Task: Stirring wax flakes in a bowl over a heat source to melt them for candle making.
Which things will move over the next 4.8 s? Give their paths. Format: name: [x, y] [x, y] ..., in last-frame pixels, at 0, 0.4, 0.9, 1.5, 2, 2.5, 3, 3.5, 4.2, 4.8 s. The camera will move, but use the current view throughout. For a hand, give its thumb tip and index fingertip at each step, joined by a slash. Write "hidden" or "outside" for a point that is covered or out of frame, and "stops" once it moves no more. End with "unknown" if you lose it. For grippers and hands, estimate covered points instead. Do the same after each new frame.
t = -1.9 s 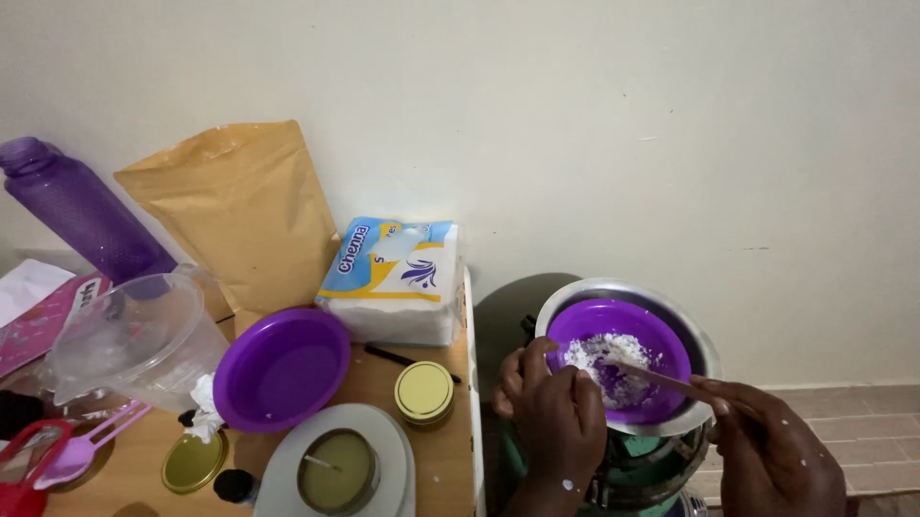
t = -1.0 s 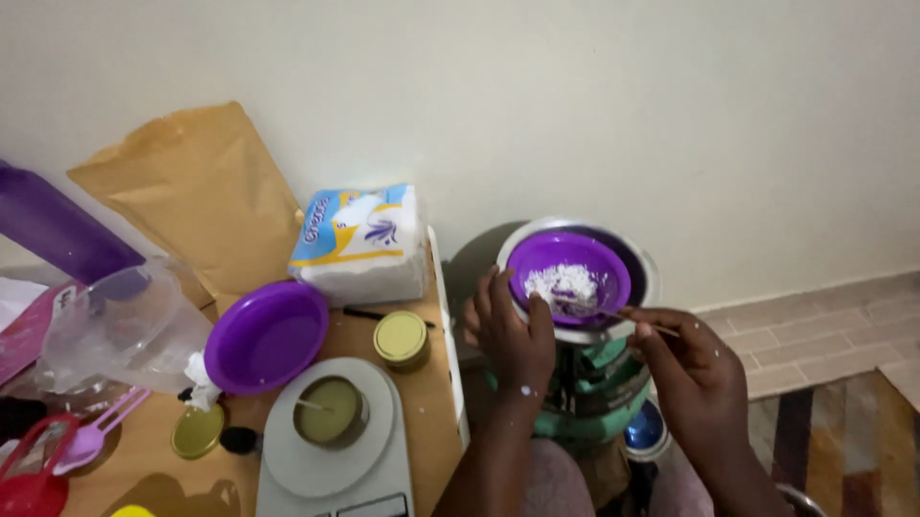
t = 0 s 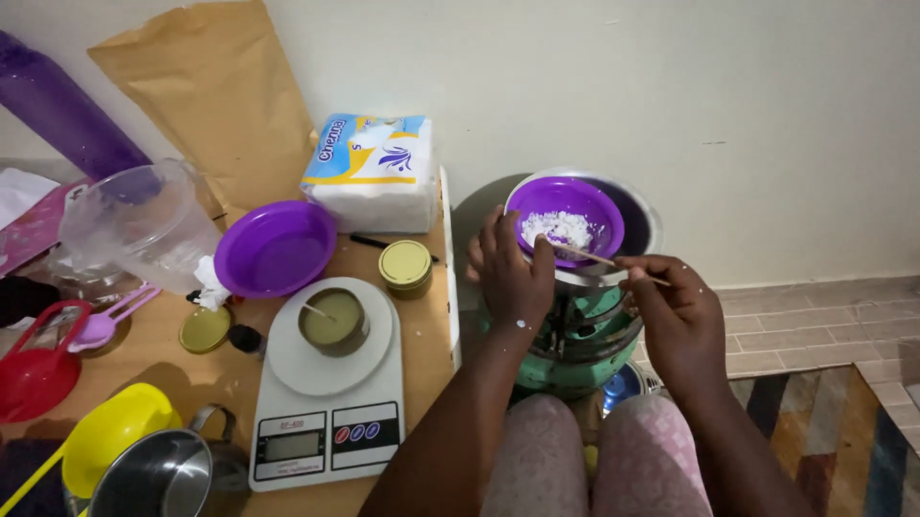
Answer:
wooden stirring stick: [604, 261] [604, 263] [619, 257] [614, 228] [608, 233] [613, 239] [595, 242] [564, 230] [604, 222] [593, 236]
left hand: [540, 243]/[517, 217] [541, 238]/[518, 213] [546, 236]/[515, 208] [546, 233]/[526, 202] [535, 235]/[535, 221] [542, 238]/[519, 208] [526, 238]/[499, 206] [523, 237]/[494, 207] stops
right hand: [635, 269]/[620, 261] [632, 268]/[618, 261] [628, 258]/[626, 252] [642, 211]/[651, 199] [634, 224]/[637, 217] [643, 233]/[639, 226] [620, 240]/[611, 234] [583, 258]/[573, 239] [635, 238]/[625, 226] [632, 231]/[617, 226]

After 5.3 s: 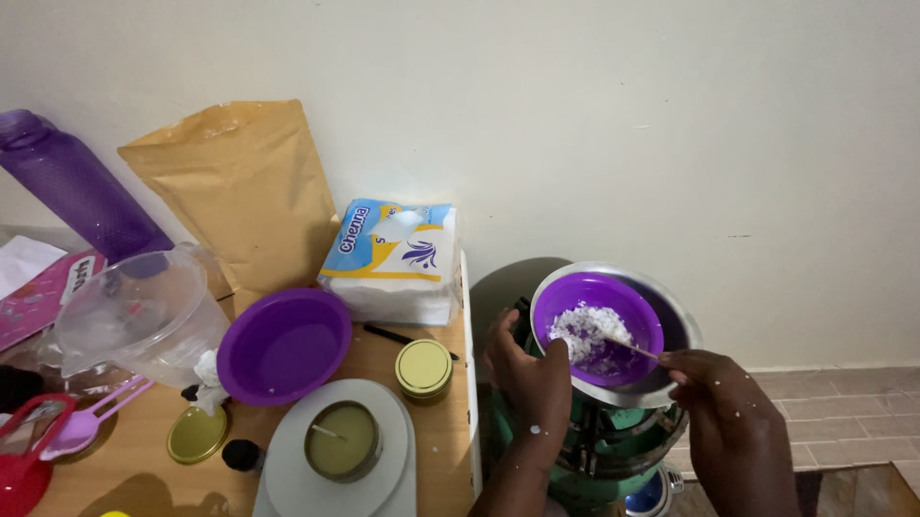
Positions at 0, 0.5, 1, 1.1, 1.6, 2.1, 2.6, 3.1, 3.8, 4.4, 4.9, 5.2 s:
wooden stirring stick: [654, 356] [644, 342] [643, 350] [639, 352] [640, 380] [609, 352] [672, 346] [655, 369] [617, 357] [674, 346] [646, 371] [643, 374]
right hand: [683, 386]/[666, 363] [697, 373]/[680, 356] [687, 370]/[670, 350] [679, 371]/[663, 354] [700, 393]/[673, 376] [646, 388]/[629, 365] [718, 375]/[703, 353] [717, 378]/[687, 360] [671, 380]/[653, 360] [725, 377]/[709, 354] [707, 377]/[682, 367] [710, 379]/[685, 370]

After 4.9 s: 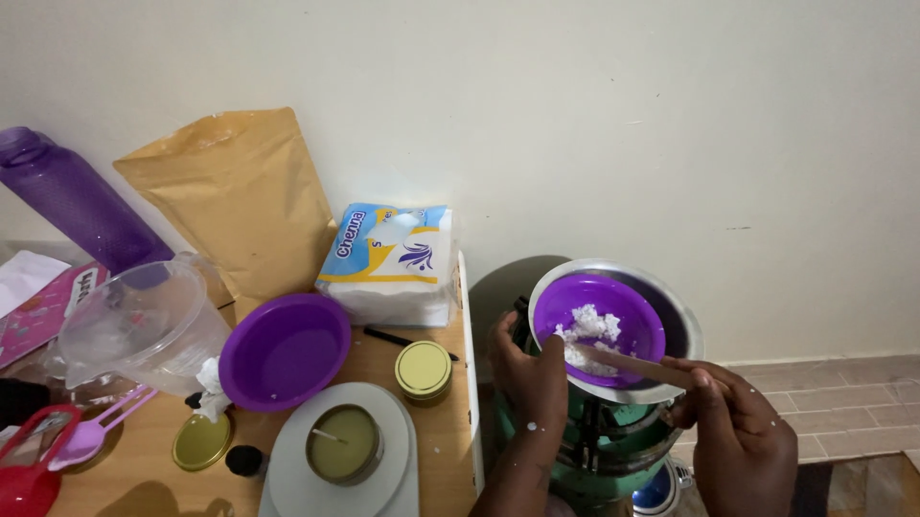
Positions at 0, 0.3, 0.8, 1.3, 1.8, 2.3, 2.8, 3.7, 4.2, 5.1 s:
wooden stirring stick: [641, 368] [638, 371] [645, 374] [637, 365] [669, 344] [635, 359] [658, 373] [664, 334] [629, 344] [642, 367]
left hand: [551, 341]/[512, 314] [557, 340]/[518, 310] [556, 343]/[519, 311] [553, 347]/[519, 310] [553, 345]/[517, 311] [552, 345]/[518, 311] [551, 338]/[521, 311] [550, 344]/[518, 311] [534, 319]/[516, 310] [556, 329]/[520, 303]
right hand: [702, 372]/[677, 362] [705, 374]/[680, 365] [717, 377]/[690, 366] [693, 382]/[674, 361] [714, 376]/[700, 353] [681, 375]/[662, 358] [726, 376]/[702, 375] [708, 360]/[692, 335] [679, 359]/[654, 340] [705, 362]/[680, 355]

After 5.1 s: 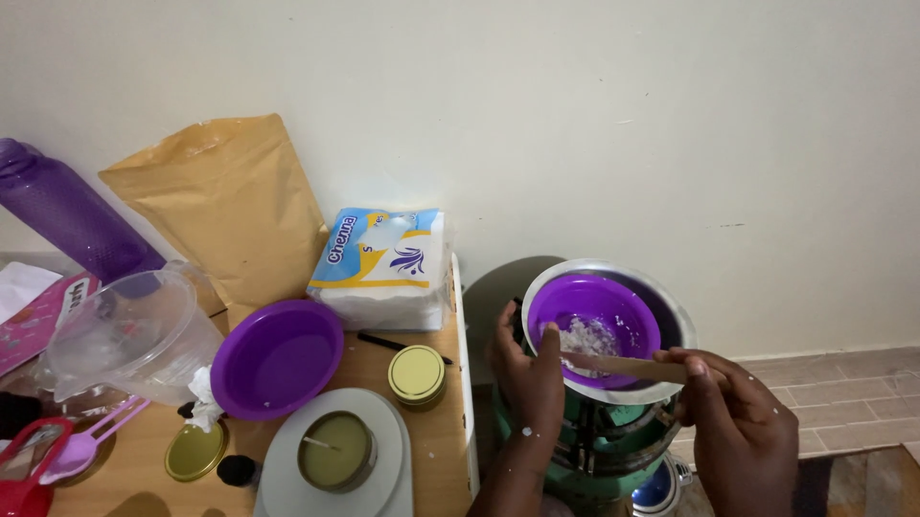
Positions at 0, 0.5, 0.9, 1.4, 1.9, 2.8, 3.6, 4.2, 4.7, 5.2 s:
wooden stirring stick: [632, 368] [624, 363] [637, 341] [659, 350] [643, 370] [642, 370] [648, 359] [659, 337] [635, 360] [620, 367]
purple bowl with wax flakes: [594, 330] [591, 328] [604, 323] [618, 313] [603, 330] [596, 332] [592, 331] [599, 338] [596, 336] [589, 332]
left hand: [549, 331]/[513, 305] [548, 335]/[513, 306] [522, 323]/[506, 305] [586, 354]/[583, 325] [578, 365]/[591, 351] [555, 359]/[565, 374] [559, 368]/[561, 383] [556, 364]/[557, 377] [547, 358]/[553, 374] [546, 358]/[554, 373]
right hand: [695, 361]/[670, 355] [681, 361]/[654, 354] [699, 363]/[684, 343] [729, 364]/[707, 353] [712, 367]/[687, 361] [706, 372]/[681, 362] [696, 367]/[672, 358] [714, 357]/[695, 338] [693, 368]/[671, 353] [677, 370]/[652, 360]

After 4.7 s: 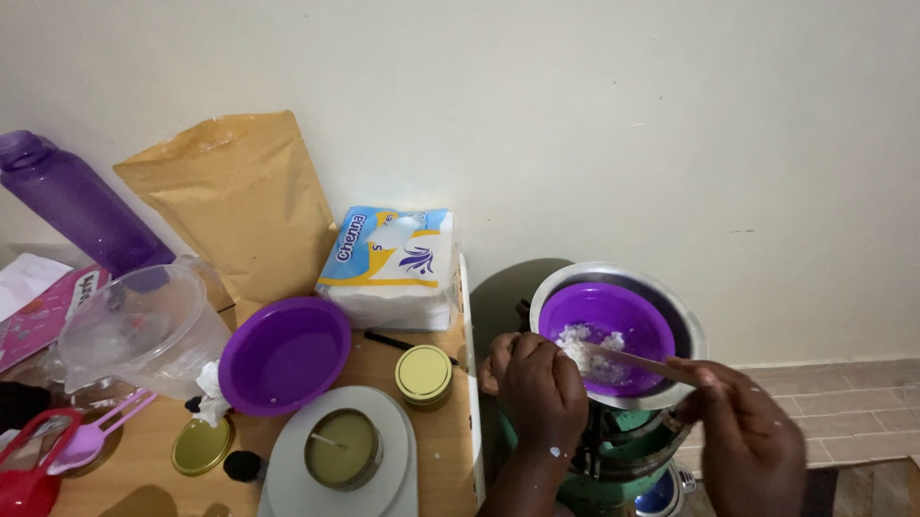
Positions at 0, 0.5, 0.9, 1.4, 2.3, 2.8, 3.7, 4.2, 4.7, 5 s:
wooden stirring stick: [647, 365] [631, 371] [638, 343] [661, 357] [629, 343] [643, 379] [618, 358] [661, 357] [659, 366] [657, 373]
left hand: [556, 360]/[562, 376] [556, 360]/[563, 376] [555, 358]/[561, 378] [552, 357]/[559, 381] [552, 350]/[566, 351] [552, 351]/[567, 353] [555, 348]/[568, 353] [553, 349]/[567, 362] [557, 352]/[569, 361] [572, 356]/[576, 382]
right hand: [706, 374]/[684, 358] [690, 375]/[664, 365] [698, 372]/[685, 349] [719, 374]/[702, 358] [679, 365]/[663, 346] [714, 375]/[687, 367] [672, 367]/[651, 351] [727, 364]/[707, 353] [703, 372]/[688, 360] [718, 371]/[692, 369]

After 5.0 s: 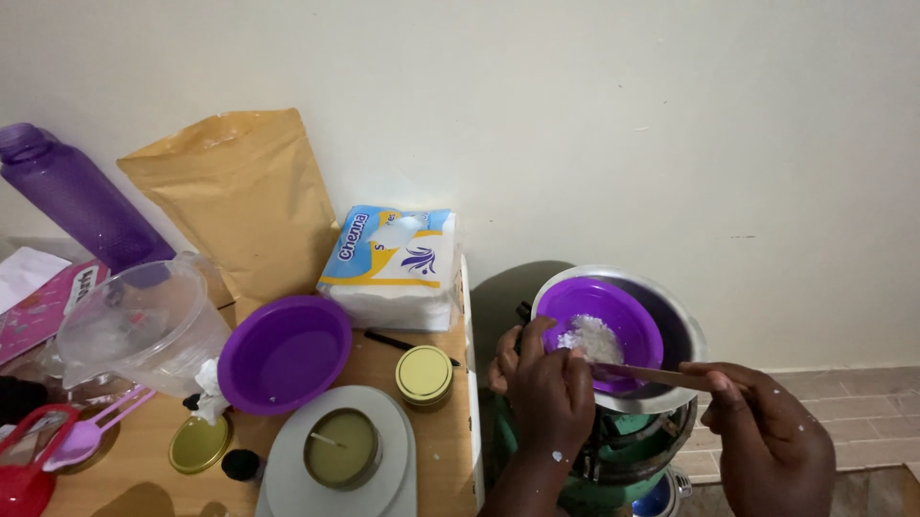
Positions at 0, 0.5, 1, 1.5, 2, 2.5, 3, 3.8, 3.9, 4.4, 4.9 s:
wooden stirring stick: [658, 376] [659, 360] [638, 361] [673, 364] [676, 358] [674, 375] [642, 348] [638, 376] [627, 364] [661, 385] [661, 374]
left hand: [573, 358]/[577, 384] [563, 354]/[573, 386] [563, 356]/[571, 384] [564, 356]/[572, 382] [564, 356]/[571, 384] stops
right hand: [720, 374]/[694, 372] [704, 376]/[689, 355] [695, 377]/[678, 362] [727, 376]/[712, 359] [750, 365]/[730, 353] [750, 375]/[726, 363] [702, 367]/[682, 349] [703, 381]/[682, 365] [686, 378]/[670, 364] [732, 377]/[703, 374] [724, 381]/[704, 369]

